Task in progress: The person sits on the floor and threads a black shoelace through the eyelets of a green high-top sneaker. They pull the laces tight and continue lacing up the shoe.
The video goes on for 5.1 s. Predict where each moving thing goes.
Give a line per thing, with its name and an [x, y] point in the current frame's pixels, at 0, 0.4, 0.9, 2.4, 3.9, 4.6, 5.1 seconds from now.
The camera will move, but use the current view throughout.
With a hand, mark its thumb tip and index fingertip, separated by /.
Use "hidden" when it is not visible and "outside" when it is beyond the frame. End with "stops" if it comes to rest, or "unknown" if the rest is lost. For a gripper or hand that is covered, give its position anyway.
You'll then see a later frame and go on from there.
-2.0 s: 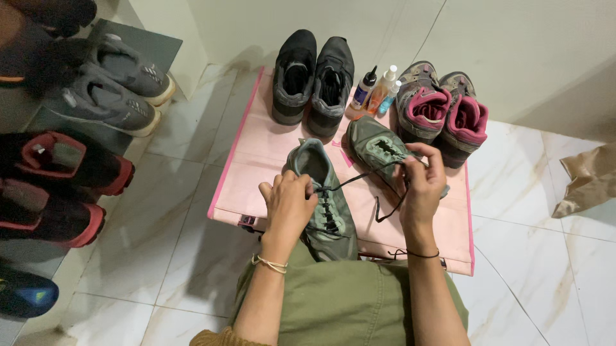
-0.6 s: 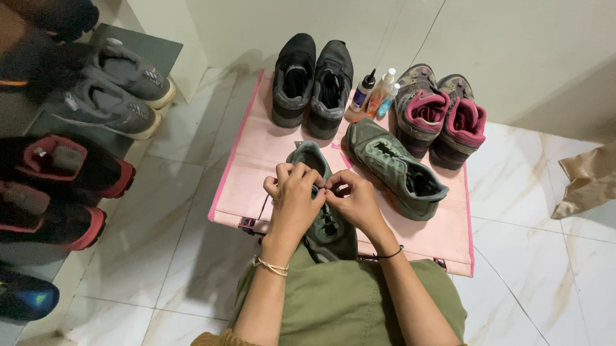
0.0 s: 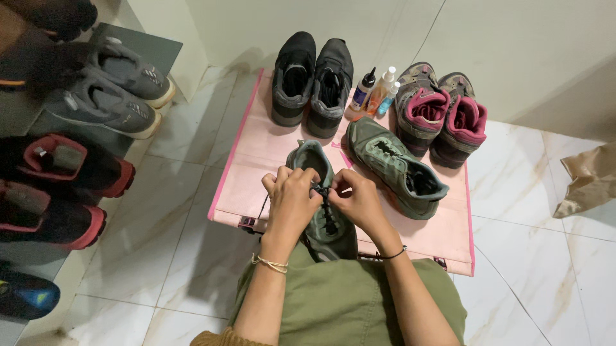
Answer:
left hand: [313, 194]/[315, 185] [316, 193]/[318, 184] [317, 188]/[318, 181] [239, 163]/[223, 167] [318, 186]/[302, 193] [316, 187]/[296, 189] [320, 186]/[297, 194]
right hand: [328, 191]/[334, 189] [327, 192]/[330, 186] [343, 172]/[344, 174] [427, 157]/[421, 150] [319, 198]/[325, 191] [322, 197]/[328, 193] [327, 196]/[329, 196]

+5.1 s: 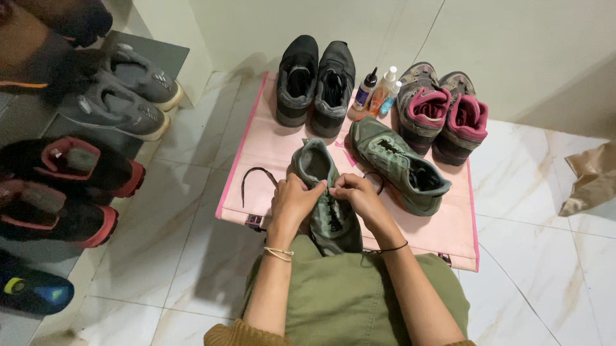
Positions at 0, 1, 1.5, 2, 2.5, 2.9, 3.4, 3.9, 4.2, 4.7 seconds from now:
left hand: [326, 182]/[303, 191] [322, 180]/[303, 193] [319, 180]/[303, 192] [321, 183]/[311, 197] [319, 180]/[309, 195] [322, 182]/[315, 198] stops
right hand: [333, 193]/[335, 193] [329, 193]/[333, 184] [339, 184]/[343, 185] [329, 191]/[333, 189] [329, 190]/[333, 178] [329, 191]/[333, 189] [330, 188]/[335, 181] [331, 189]/[333, 191] stops

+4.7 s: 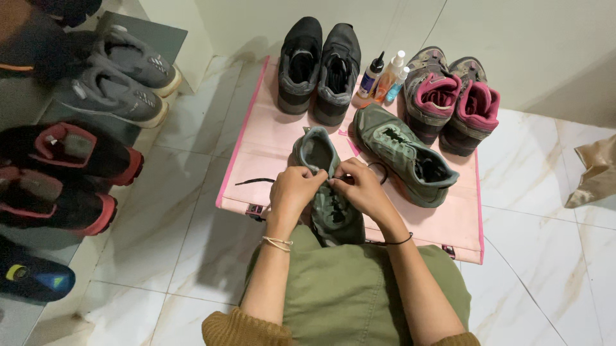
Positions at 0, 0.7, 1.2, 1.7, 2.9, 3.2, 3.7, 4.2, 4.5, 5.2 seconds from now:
left hand: [324, 172]/[314, 193] [321, 172]/[313, 193] [321, 174]/[315, 192] [324, 176]/[319, 191] [313, 180]/[316, 189] [317, 197]/[315, 193] [328, 172]/[315, 188] [321, 173]/[313, 187] stops
right hand: [331, 182]/[337, 181] [325, 181]/[331, 178] [334, 178]/[339, 173] [337, 175]/[343, 179] [333, 180]/[339, 178] [341, 175]/[348, 176] [333, 180]/[337, 181] [336, 178]/[337, 165] [326, 181]/[333, 181] [324, 182]/[330, 181]

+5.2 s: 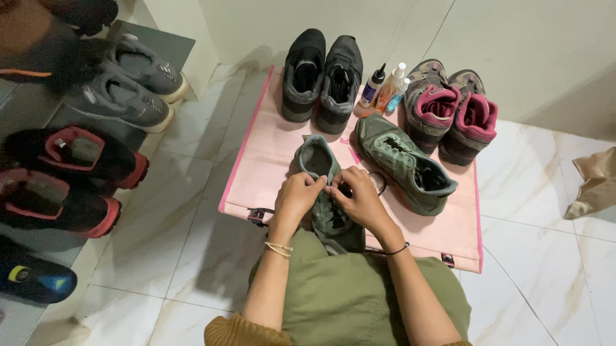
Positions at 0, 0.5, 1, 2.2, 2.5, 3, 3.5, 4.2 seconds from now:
right hand: [326, 188]/[333, 187] [337, 183]/[340, 184] [335, 184]/[340, 189] [329, 186]/[334, 182] [344, 174]/[349, 176] [330, 185]/[335, 180] [341, 177]/[344, 164] [340, 181]/[346, 180]

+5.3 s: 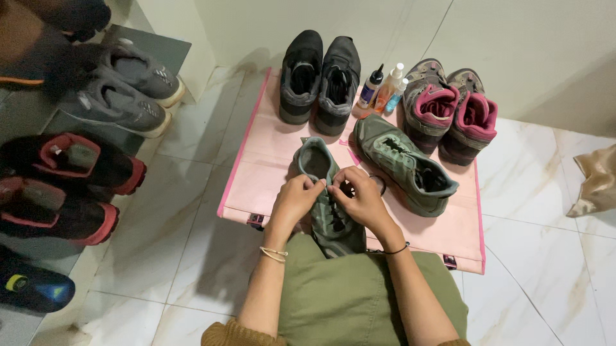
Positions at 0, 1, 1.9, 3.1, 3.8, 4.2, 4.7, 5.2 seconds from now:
right hand: [330, 188]/[336, 188] [337, 183]/[344, 186] [336, 184]/[341, 180] [337, 185]/[342, 183] [352, 176]/[357, 176] [332, 180]/[343, 183] [336, 183]/[331, 161] [345, 180]/[337, 169]

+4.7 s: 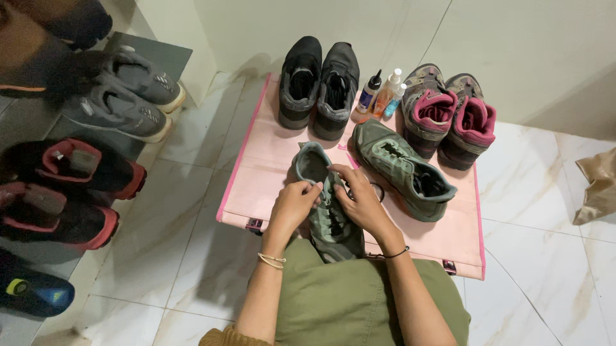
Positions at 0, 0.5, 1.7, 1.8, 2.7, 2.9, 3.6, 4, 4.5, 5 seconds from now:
left hand: [323, 186]/[319, 202] [325, 185]/[323, 199] [330, 197]/[332, 196] [327, 200]/[329, 196] [334, 198]/[330, 193] [342, 190]/[332, 191] [338, 189]/[331, 198] [313, 178]/[316, 183] [334, 195]/[333, 184] [317, 185]/[317, 182]
right hand: [334, 187]/[329, 165] [343, 184]/[335, 173] [340, 182]/[341, 180] [340, 181]/[340, 179] [340, 180]/[342, 181] [339, 180]/[340, 181] [340, 181]/[342, 181] [345, 181]/[345, 182] [336, 183]/[338, 186] [343, 179]/[345, 182]

